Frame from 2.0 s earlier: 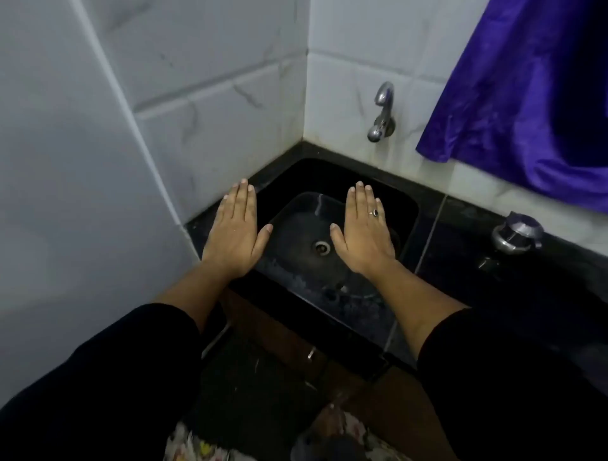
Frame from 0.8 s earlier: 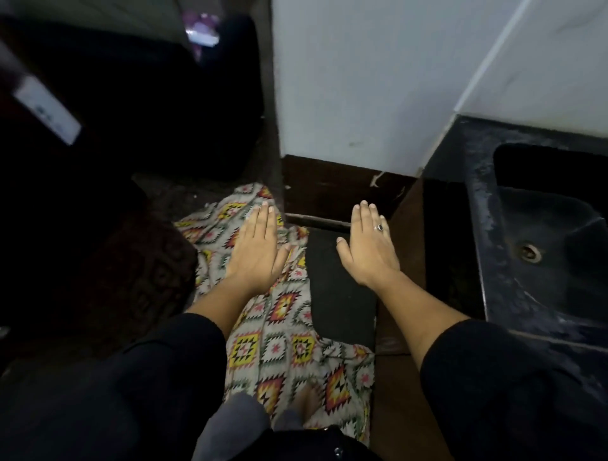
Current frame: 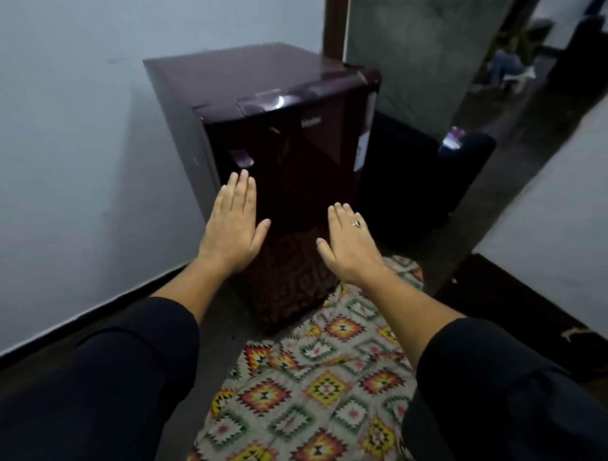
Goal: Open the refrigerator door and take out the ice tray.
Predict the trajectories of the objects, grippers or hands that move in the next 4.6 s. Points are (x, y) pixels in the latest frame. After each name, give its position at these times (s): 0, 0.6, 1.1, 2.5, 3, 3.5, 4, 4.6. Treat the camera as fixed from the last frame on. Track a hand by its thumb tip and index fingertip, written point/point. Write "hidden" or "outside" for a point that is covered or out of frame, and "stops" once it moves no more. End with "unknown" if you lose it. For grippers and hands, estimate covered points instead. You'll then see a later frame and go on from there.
maroon refrigerator door: (295, 204) (295, 204) (308, 204) (373, 228) (384, 226) (386, 224) (389, 224) (395, 203)
left hand: (265, 219)/(247, 181) (227, 129)/(207, 99) (222, 136)/(210, 104) (380, 197)/(382, 158) (473, 209)/(467, 169) (521, 200)/(513, 161) (538, 193)/(526, 156) (451, 183)/(445, 151)
right hand: (319, 236)/(333, 206) (260, 150)/(259, 162) (244, 155)/(238, 173) (458, 172)/(455, 156) (516, 190)/(519, 155) (566, 174)/(577, 138) (572, 162)/(592, 127) (487, 173)/(498, 140)

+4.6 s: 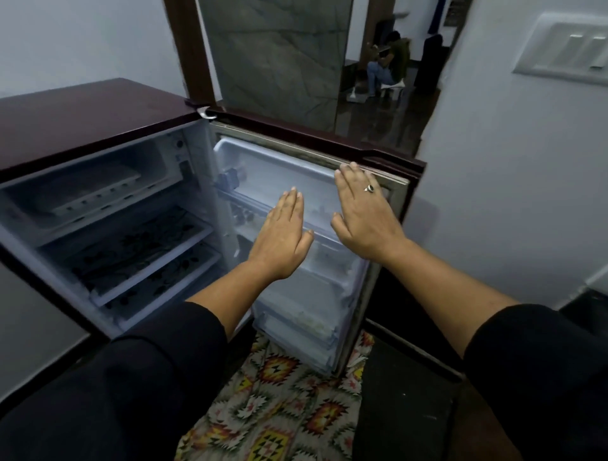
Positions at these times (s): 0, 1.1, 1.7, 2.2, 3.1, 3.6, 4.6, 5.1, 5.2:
white ice tray: (88, 188) (88, 188) (94, 185) (101, 188) (135, 224) (156, 278) (360, 325) (505, 323) (542, 327)
left hand: (308, 227)/(296, 192) (99, 220)/(69, 206) (84, 203)/(49, 199) (51, 198)/(44, 202) (68, 245)/(84, 237) (83, 299)/(97, 290) (301, 291)/(307, 304) (446, 275)/(449, 290) (475, 273)/(479, 287)
right hand: (337, 213)/(342, 174) (149, 202)/(146, 182) (136, 185)/(136, 168) (146, 174)/(148, 186) (176, 199)/(171, 207) (204, 242)/(201, 256) (418, 308)/(404, 320) (580, 330)/(556, 338) outside/(590, 345)

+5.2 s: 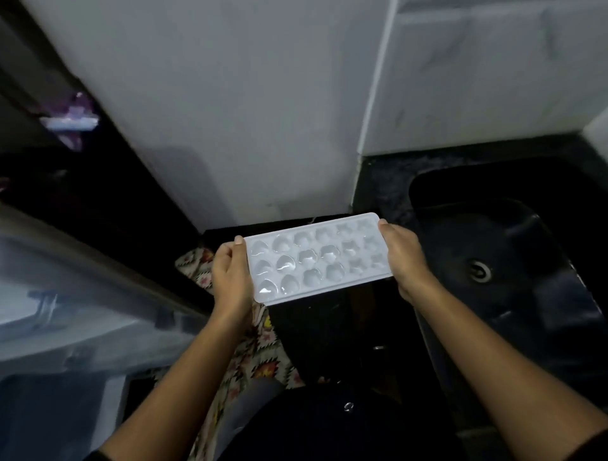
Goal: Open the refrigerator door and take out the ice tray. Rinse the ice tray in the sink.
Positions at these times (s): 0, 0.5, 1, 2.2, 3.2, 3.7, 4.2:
white ice tray: (318, 258) (428, 219) (508, 208) (584, 209) (581, 209) (570, 196) (572, 195)
left hand: (240, 237)/(251, 251) (379, 166)/(381, 182) (486, 146)/(476, 164) (531, 165)/(532, 170) (551, 152)/(554, 160) (560, 137)/(565, 164) (558, 139)/(565, 164)
right hand: (379, 222)/(364, 238) (510, 219)/(483, 229) (593, 246)/(559, 245) outside outside outside outside

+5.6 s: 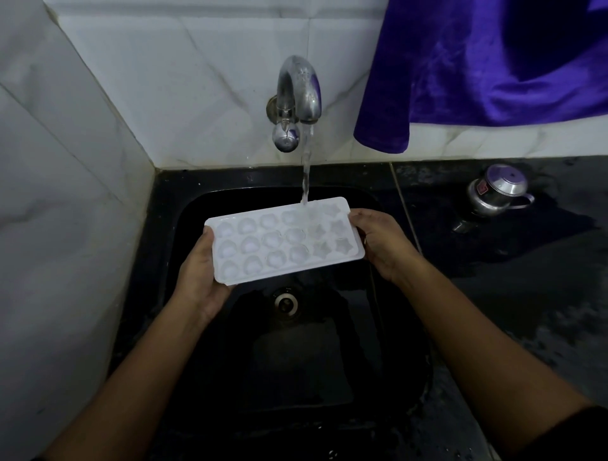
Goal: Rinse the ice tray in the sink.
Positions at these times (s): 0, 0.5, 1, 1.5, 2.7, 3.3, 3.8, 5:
white ice tray: (284, 240) (309, 231) (344, 224) (328, 208) (283, 206) (341, 205) (270, 245) (274, 274)
left hand: (210, 226)/(240, 225) (239, 215)/(268, 217) (273, 206)/(301, 210) (256, 191)/(282, 196) (215, 195)/(245, 196) (272, 189)/(295, 195) (195, 231)/(224, 233) (192, 259)/(230, 255)
right hand: (349, 218)/(335, 221) (373, 215)/(359, 215) (405, 209)/(392, 211) (388, 192)/(375, 193) (346, 185)/(333, 187) (400, 189)/(387, 193) (321, 163)/(319, 175) (342, 251)/(338, 254)

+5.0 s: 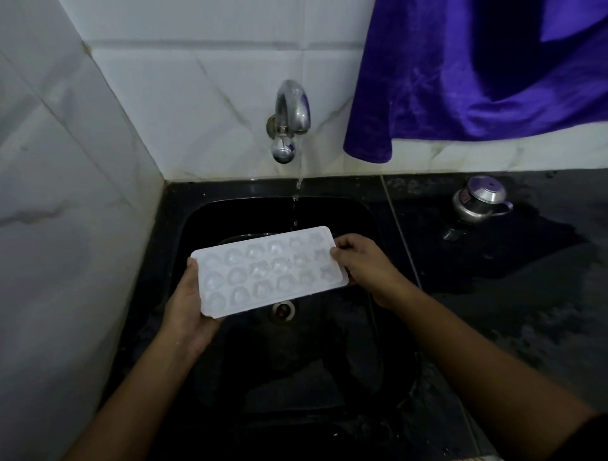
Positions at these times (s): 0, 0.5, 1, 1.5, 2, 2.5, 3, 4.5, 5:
white ice tray: (270, 271) (293, 282) (297, 294) (259, 297) (255, 297) (278, 293) (282, 291) (275, 289) (275, 292)
left hand: (195, 255)/(230, 253) (214, 283)/(253, 272) (214, 296)/(246, 288) (178, 286)/(217, 282) (182, 283)/(216, 277) (204, 279)/(232, 271) (208, 275)/(236, 267) (209, 275)/(237, 268) (204, 278)/(233, 269)
right hand: (333, 250)/(329, 253) (342, 252)/(338, 240) (331, 268)/(330, 256) (307, 270)/(307, 262) (297, 279)/(302, 268) (316, 264)/(321, 261) (318, 256)/(322, 269) (319, 266)/(313, 260) (322, 261)/(312, 263)

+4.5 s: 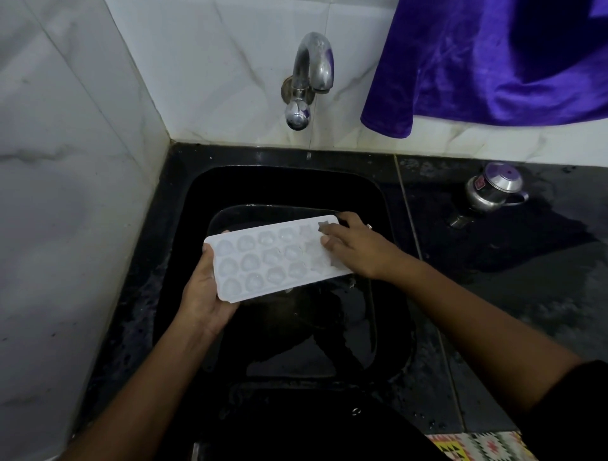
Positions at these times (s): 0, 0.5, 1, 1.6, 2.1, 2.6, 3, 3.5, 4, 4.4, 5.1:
right hand: (325, 238)/(319, 233) (329, 234)/(318, 235) (323, 238)/(323, 233) (307, 248)/(311, 233) (304, 244)/(307, 230) (309, 245)/(309, 232) (311, 245)/(308, 234) (313, 236)/(313, 239) (314, 242)/(310, 238) (311, 242)/(307, 238) (309, 237)/(305, 241)

